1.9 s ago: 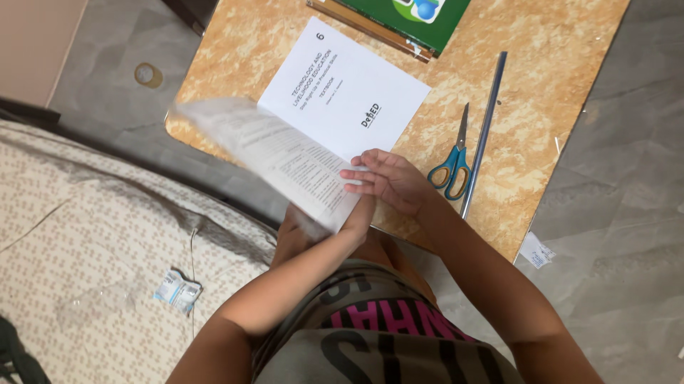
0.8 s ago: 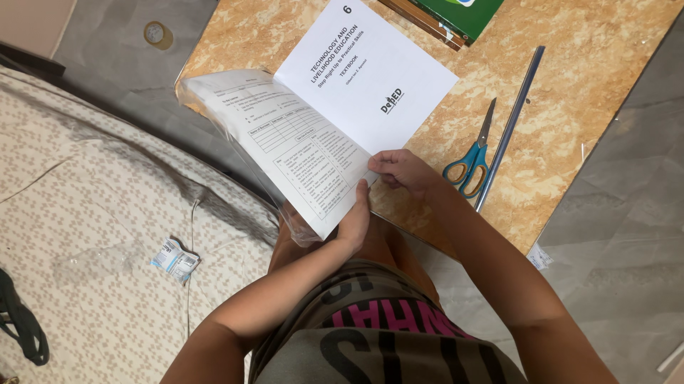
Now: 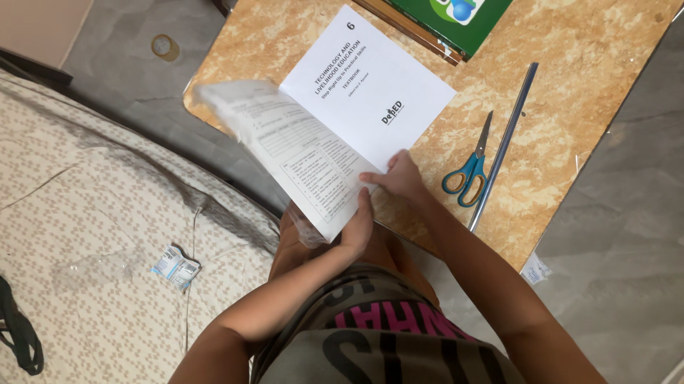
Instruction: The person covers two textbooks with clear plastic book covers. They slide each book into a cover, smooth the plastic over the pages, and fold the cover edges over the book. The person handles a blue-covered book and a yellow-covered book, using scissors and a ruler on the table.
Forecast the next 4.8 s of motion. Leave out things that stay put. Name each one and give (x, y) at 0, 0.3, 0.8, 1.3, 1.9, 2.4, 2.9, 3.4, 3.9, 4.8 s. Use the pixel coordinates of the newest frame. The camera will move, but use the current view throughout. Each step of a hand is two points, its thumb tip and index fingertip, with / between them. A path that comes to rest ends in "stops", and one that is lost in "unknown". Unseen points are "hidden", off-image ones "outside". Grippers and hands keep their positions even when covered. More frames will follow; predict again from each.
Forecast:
blue textbook in clear plastic cover: (333, 126) (335, 126) (354, 117) (355, 99) (335, 92) (338, 94) (338, 92) (332, 86) stops
left hand: (365, 192)/(363, 182) (371, 190)/(367, 179) (398, 185)/(396, 184) (355, 125)/(353, 97) (389, 140)/(407, 84) (399, 139)/(444, 108) (402, 150)/(454, 109) (402, 153)/(450, 115) (396, 152)/(444, 122) (393, 155)/(432, 128)
right hand: (364, 175)/(376, 172) (366, 170)/(389, 171) (391, 160)/(399, 156) (425, 133)/(425, 134) (432, 149)/(453, 148) (422, 157)/(431, 152) (419, 159)/(419, 158) (405, 146)/(421, 131) (412, 137)/(414, 136) (418, 137)/(421, 139)

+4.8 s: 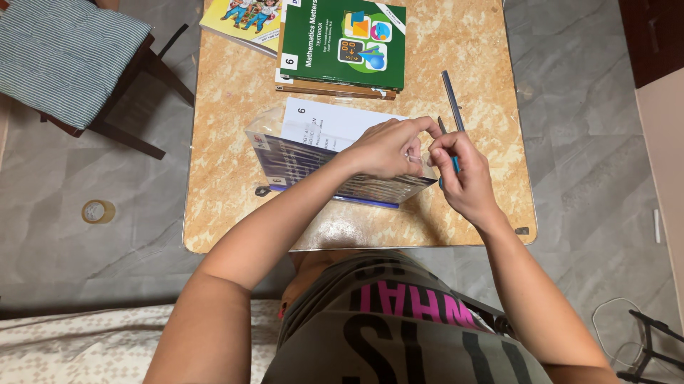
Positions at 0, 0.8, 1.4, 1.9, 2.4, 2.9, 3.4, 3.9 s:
left hand: (418, 174)/(435, 138) (418, 182)/(431, 131) (399, 195)/(409, 175) (396, 188)/(409, 172) (396, 190)/(410, 175) (406, 197)/(421, 182) stops
right hand: (435, 150)/(437, 151) (428, 180)/(456, 157) (432, 178)/(452, 167) (427, 182)/(435, 176) (430, 179)/(439, 170) (431, 182)/(442, 166) (426, 202)/(430, 179) (412, 198)/(414, 191)

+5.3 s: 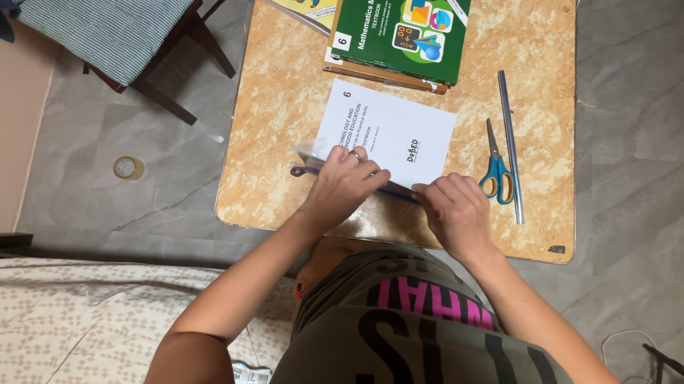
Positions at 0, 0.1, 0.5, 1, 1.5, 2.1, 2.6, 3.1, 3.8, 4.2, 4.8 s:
left hand: (372, 179)/(384, 174) (372, 181)/(382, 177) (360, 214)/(376, 202) (366, 223)/(378, 206) (368, 225)/(380, 208) (332, 184)/(342, 169) (329, 191)/(338, 182) (331, 190)/(289, 144) (328, 189)/(320, 163) (333, 185)/(321, 164) (330, 192)/(329, 178)
right hand: (415, 194)/(418, 187) (418, 193)/(418, 190) (409, 222)/(402, 210) (405, 220)/(398, 209) (401, 227)/(396, 215) (390, 207)/(385, 191) (367, 198)/(359, 187) (366, 206)/(357, 188) (339, 171)/(338, 176) (343, 164)/(345, 170) (341, 174)/(341, 184)

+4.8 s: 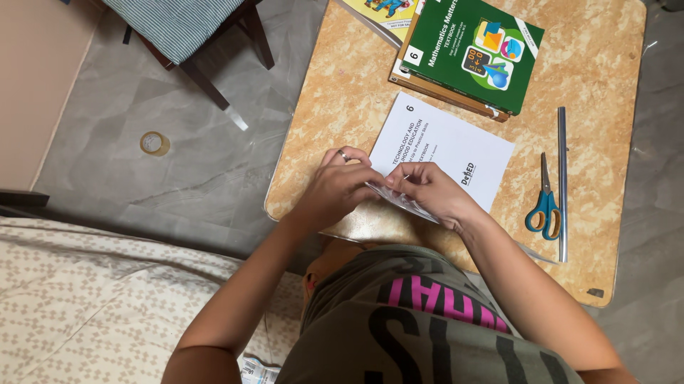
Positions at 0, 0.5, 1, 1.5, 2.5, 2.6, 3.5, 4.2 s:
left hand: (378, 199)/(380, 186) (379, 186)/(378, 183) (382, 167)/(382, 164) (382, 159)/(386, 154) (250, 177)/(260, 183) (254, 184)/(260, 188) (247, 212)/(248, 207) (241, 223)/(239, 216)
right hand: (388, 182)/(386, 192) (386, 183)/(392, 189) (428, 167)/(429, 158) (455, 194)/(457, 190) (476, 198)/(483, 180) (477, 200)/(485, 183) (458, 212)/(467, 198) (422, 228)/(419, 218)

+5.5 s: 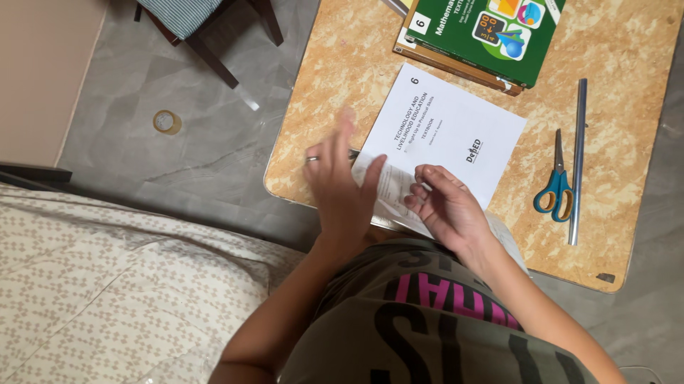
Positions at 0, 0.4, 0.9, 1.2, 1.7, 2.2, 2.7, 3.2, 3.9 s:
small strip of clear tape: hidden (418, 163) (419, 160) (414, 153) (385, 212) (379, 213) (374, 213) hidden hidden
left hand: (390, 161)/(359, 128) (425, 169)/(419, 166) (418, 171)/(408, 170) (347, 169)/(311, 158) (368, 212)/(374, 210) (351, 204)/(371, 210) (350, 203)/(370, 208) (367, 202)/(374, 205) (372, 212)/(370, 205)
right hand: (427, 170)/(422, 174) (436, 166)/(421, 166) (430, 167)/(423, 165) (428, 169)/(421, 170) (398, 201)/(388, 202) (390, 208)/(384, 207) (379, 206)/(385, 217) (373, 206)/(385, 220) (380, 224)/(416, 230)

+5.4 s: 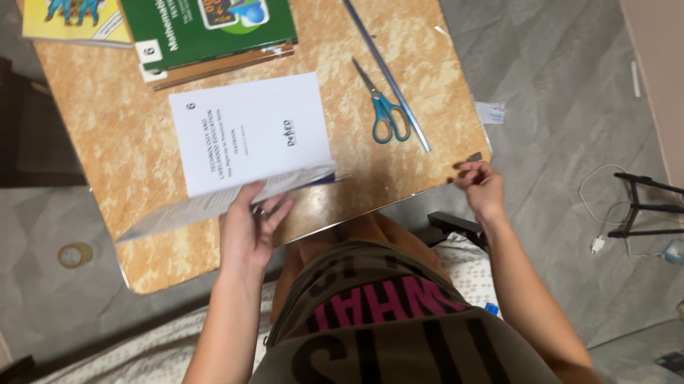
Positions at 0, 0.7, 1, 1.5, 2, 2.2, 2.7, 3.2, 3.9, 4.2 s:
blue textbook in clear plastic cover: (252, 155) (232, 166) (238, 171) (235, 174) (236, 177) (234, 178) (235, 176) (234, 178) (236, 203) (253, 193)
left hand: (260, 186)/(255, 176) (263, 174)/(276, 170) (282, 174)/(293, 174) (288, 174)/(299, 175) (286, 177)/(299, 178) (285, 179)/(298, 181) (288, 191)/(301, 190) (287, 211)/(300, 210) (257, 269)/(268, 250) (264, 264)/(283, 254)
right hand: (457, 179)/(461, 169) (357, 214)/(353, 208) (297, 251)/(290, 243) (270, 260)/(259, 248) (272, 258)/(269, 258) (272, 258)/(270, 256) (285, 249)/(285, 247) (287, 269)/(282, 270) (315, 264)/(316, 260) (290, 261)/(293, 255)

